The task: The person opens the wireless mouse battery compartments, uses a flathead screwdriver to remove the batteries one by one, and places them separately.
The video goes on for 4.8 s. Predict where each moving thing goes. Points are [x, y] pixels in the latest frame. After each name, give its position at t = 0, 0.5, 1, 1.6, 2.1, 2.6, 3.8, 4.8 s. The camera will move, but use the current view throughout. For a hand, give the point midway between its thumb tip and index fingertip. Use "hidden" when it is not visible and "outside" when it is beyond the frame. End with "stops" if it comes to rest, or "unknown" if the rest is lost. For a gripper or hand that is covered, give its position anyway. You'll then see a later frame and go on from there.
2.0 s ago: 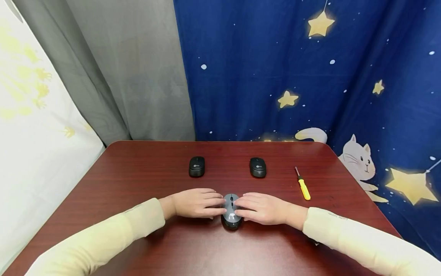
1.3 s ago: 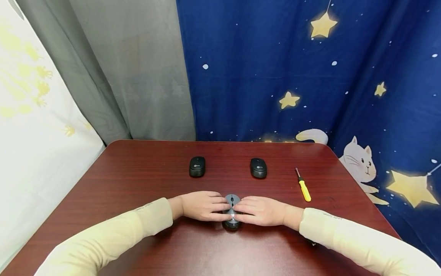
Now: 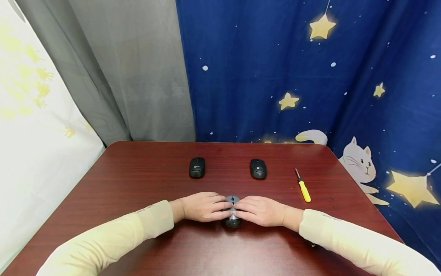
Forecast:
gray and black wireless mouse: [233, 212] [233, 207] [233, 200] [230, 193] [229, 195] [228, 200] [227, 203] [226, 203]
left hand: [224, 214] [223, 209] [223, 199] [220, 188] [219, 188] [218, 191] [220, 199] [219, 201]
right hand: [235, 215] [236, 210] [235, 200] [235, 188] [232, 187] [231, 189] [223, 190] [223, 189]

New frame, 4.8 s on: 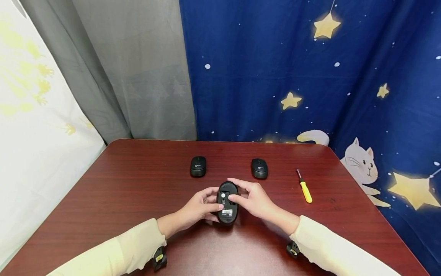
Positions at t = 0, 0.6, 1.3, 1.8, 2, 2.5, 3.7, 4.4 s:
black battery cover: [230, 188] [230, 186] [240, 171] [245, 174] [244, 179] [240, 188] [239, 191] [238, 192]
right hand: [225, 189] [225, 187] [237, 171] [242, 176] [241, 180] [236, 189] stops

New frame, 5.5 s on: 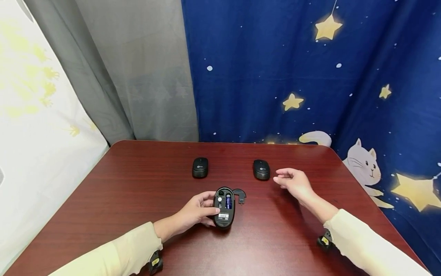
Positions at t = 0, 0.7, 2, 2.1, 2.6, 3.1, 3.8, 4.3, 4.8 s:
yellow-handled screwdriver: [306, 187] [306, 187] [306, 187] [306, 187] [306, 187] [303, 178] [286, 176] [277, 175] [261, 175]
right hand: [272, 175] [308, 179] [304, 192] [305, 192] [306, 191] [302, 180] [289, 172] [280, 166] [266, 165]

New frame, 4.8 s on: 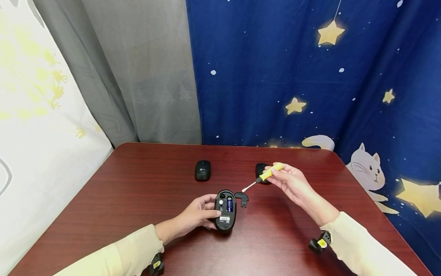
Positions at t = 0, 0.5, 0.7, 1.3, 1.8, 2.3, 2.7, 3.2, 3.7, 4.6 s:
yellow-handled screwdriver: [263, 177] [254, 175] [251, 175] [241, 180] [236, 189] [237, 182] [239, 177] [239, 180] [241, 182] [245, 174]
right hand: [269, 168] [257, 162] [253, 161] [240, 171] [230, 186] [231, 172] [236, 162] [237, 168] [238, 172] [243, 161]

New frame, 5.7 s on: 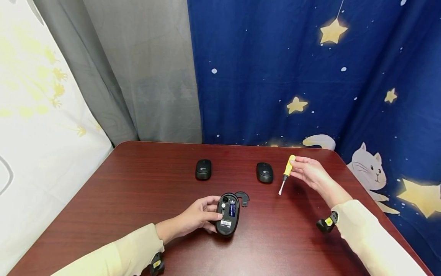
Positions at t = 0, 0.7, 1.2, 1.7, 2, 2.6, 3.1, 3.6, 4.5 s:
yellow-handled screwdriver: [287, 173] [298, 181] [296, 188] [297, 190] [298, 190] stops
right hand: [287, 160] [295, 169] [293, 176] [293, 179] [293, 179] [293, 181] [294, 181] [291, 171] [253, 183]

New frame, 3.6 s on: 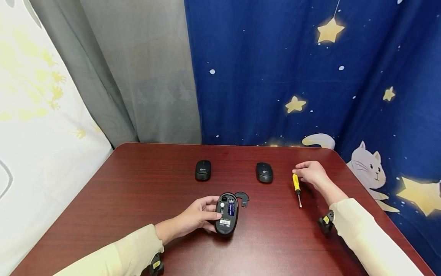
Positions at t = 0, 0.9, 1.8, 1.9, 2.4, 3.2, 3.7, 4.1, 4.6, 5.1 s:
blue AA battery: [231, 209] [233, 210] [233, 210] [233, 210] [234, 212] [234, 211] [236, 201] [244, 190] [257, 192] [258, 197]
right hand: [291, 171] [252, 183] [231, 204] [230, 204] [229, 207] [231, 207] [234, 195] [241, 184] [250, 185] [254, 193]

